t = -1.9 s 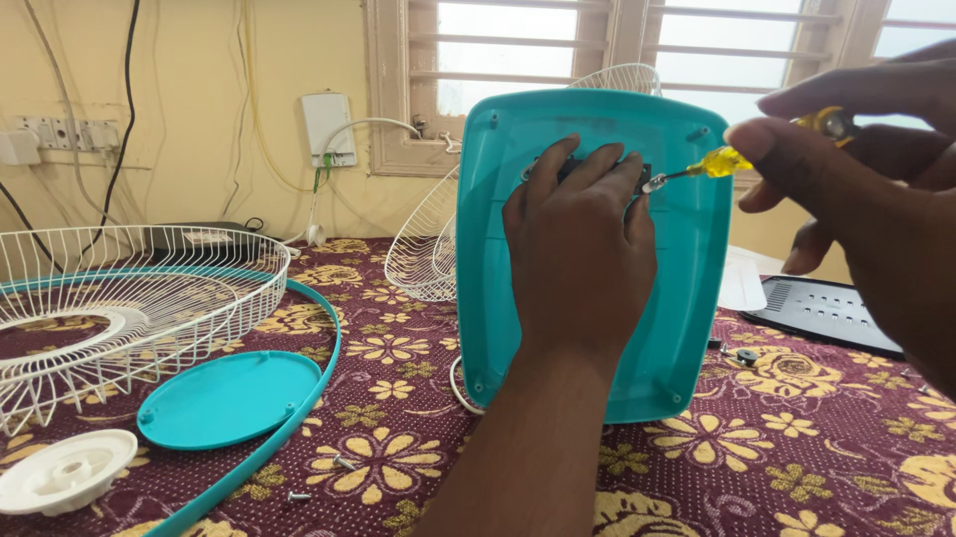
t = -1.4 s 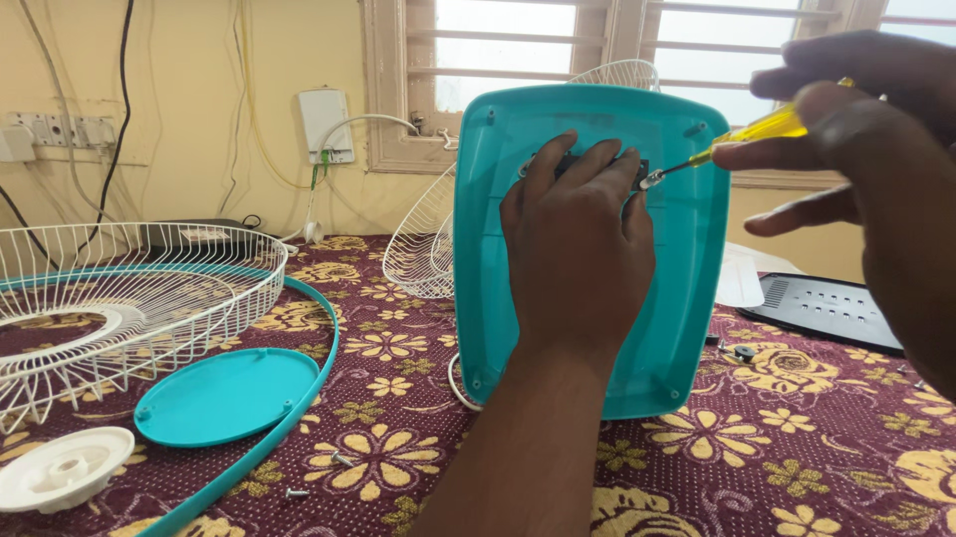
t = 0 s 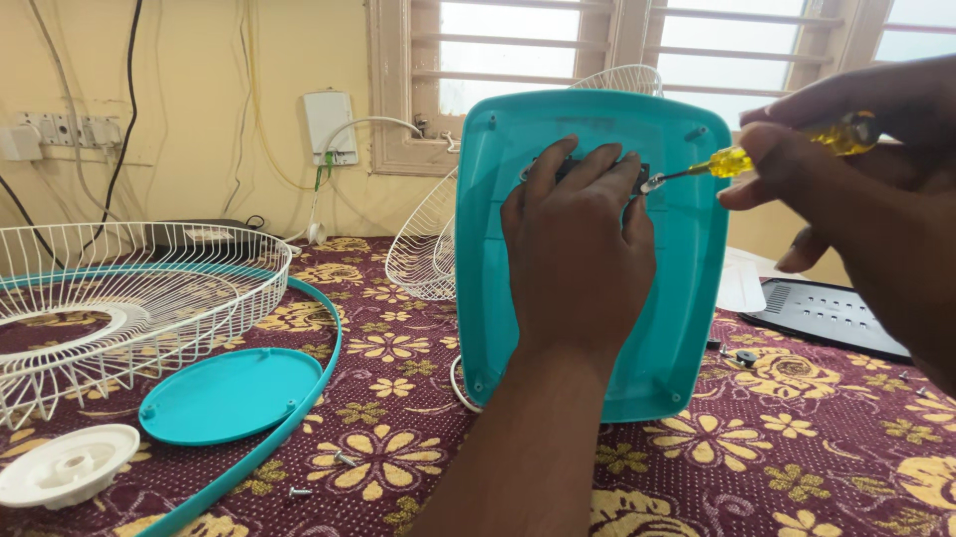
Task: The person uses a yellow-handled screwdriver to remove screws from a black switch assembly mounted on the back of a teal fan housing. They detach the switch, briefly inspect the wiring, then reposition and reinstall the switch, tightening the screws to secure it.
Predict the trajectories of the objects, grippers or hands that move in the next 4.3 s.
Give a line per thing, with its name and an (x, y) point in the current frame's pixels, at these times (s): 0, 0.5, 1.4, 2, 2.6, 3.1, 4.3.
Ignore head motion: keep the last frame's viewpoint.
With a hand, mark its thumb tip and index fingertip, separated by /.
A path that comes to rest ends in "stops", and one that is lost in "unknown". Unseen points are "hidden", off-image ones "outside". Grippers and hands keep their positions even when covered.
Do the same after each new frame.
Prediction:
yellow-handled screwdriver: (762, 154) (788, 143) (774, 139) (749, 153) (753, 169) (764, 164) (769, 169)
right hand: (773, 155)/(772, 143) (848, 132)/(839, 83) (817, 115)/(787, 93) (756, 156)/(768, 114) (749, 202)/(757, 170) (762, 169)/(781, 140) (766, 185)/(783, 157)

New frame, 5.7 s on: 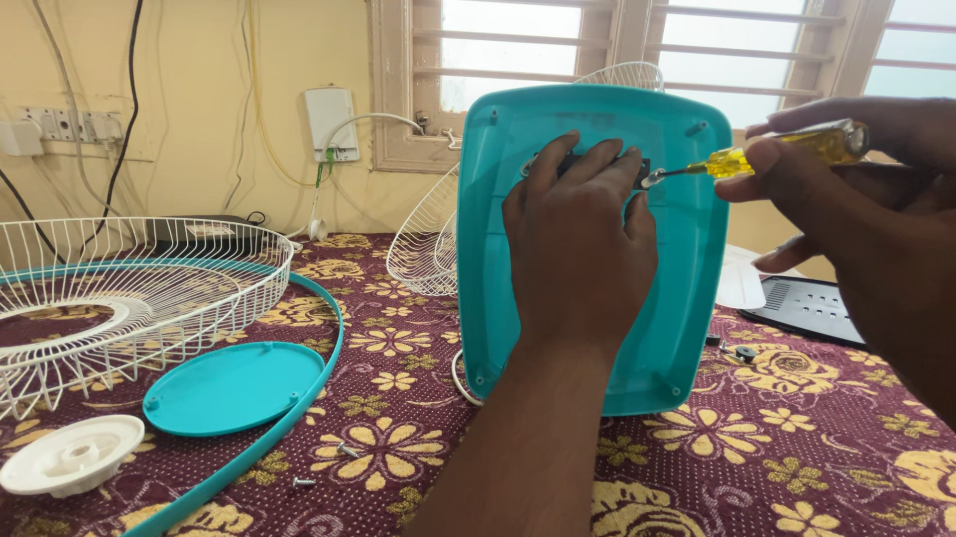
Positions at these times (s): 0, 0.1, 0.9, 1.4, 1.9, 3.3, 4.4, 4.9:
yellow-handled screwdriver: (759, 158) (758, 159) (750, 178) (765, 169) (767, 166) (761, 163) (734, 188) (739, 170)
right hand: (768, 169)/(758, 138) (770, 168)/(761, 135) (758, 224)/(737, 178) (762, 163)/(741, 146) (753, 166)/(769, 143) (770, 164)/(782, 131) (725, 213)/(784, 205) (729, 170)/(804, 196)

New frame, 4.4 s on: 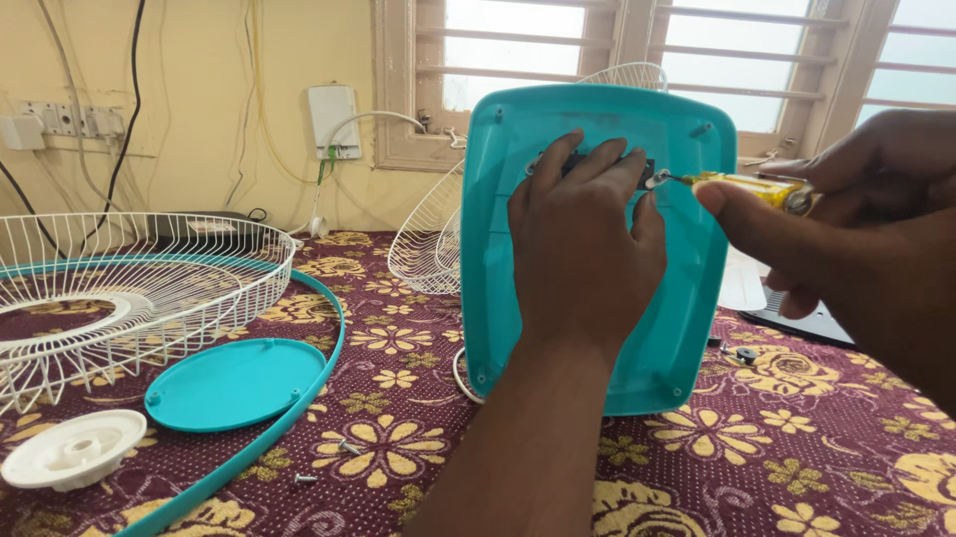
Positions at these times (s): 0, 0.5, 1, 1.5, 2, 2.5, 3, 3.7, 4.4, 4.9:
yellow-handled screwdriver: (739, 188) (744, 170) (742, 202) (740, 206) (747, 184) (814, 164) (771, 182) (765, 185) (760, 195) (758, 196)
right hand: (730, 214)/(789, 205) (735, 170)/(810, 197) (736, 209)/(808, 270) (765, 180)/(769, 217) (821, 190)/(759, 188) (825, 182)/(831, 170) (771, 212)/(785, 158) (754, 202)/(776, 172) (751, 199)/(778, 194) (721, 201)/(756, 178)

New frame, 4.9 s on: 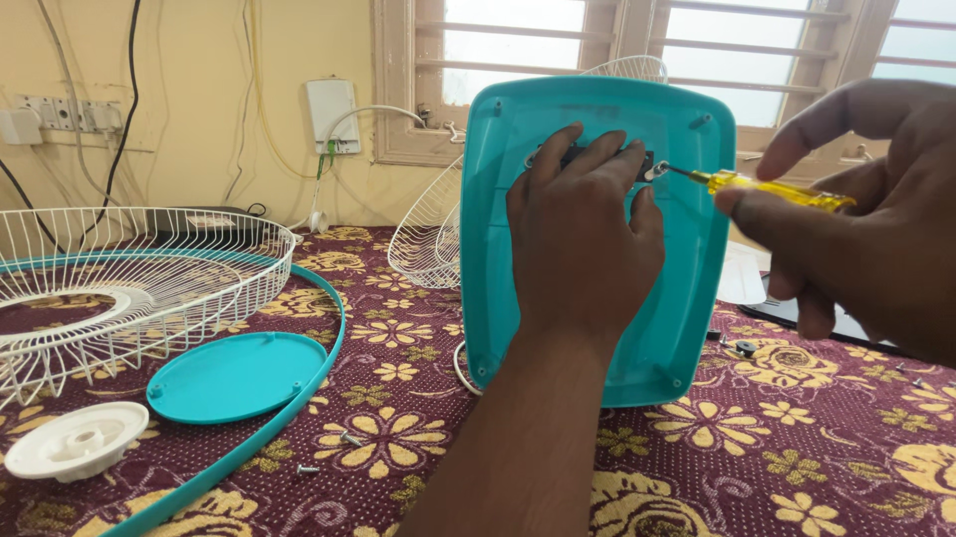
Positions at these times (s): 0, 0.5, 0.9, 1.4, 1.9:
yellow-handled screwdriver: (759, 189) (771, 171) (770, 167) (758, 191) (791, 164)
right hand: (722, 195)/(757, 171) (780, 172)/(766, 157) (770, 155)/(788, 171) (774, 170)/(816, 253) (797, 158)/(824, 147)

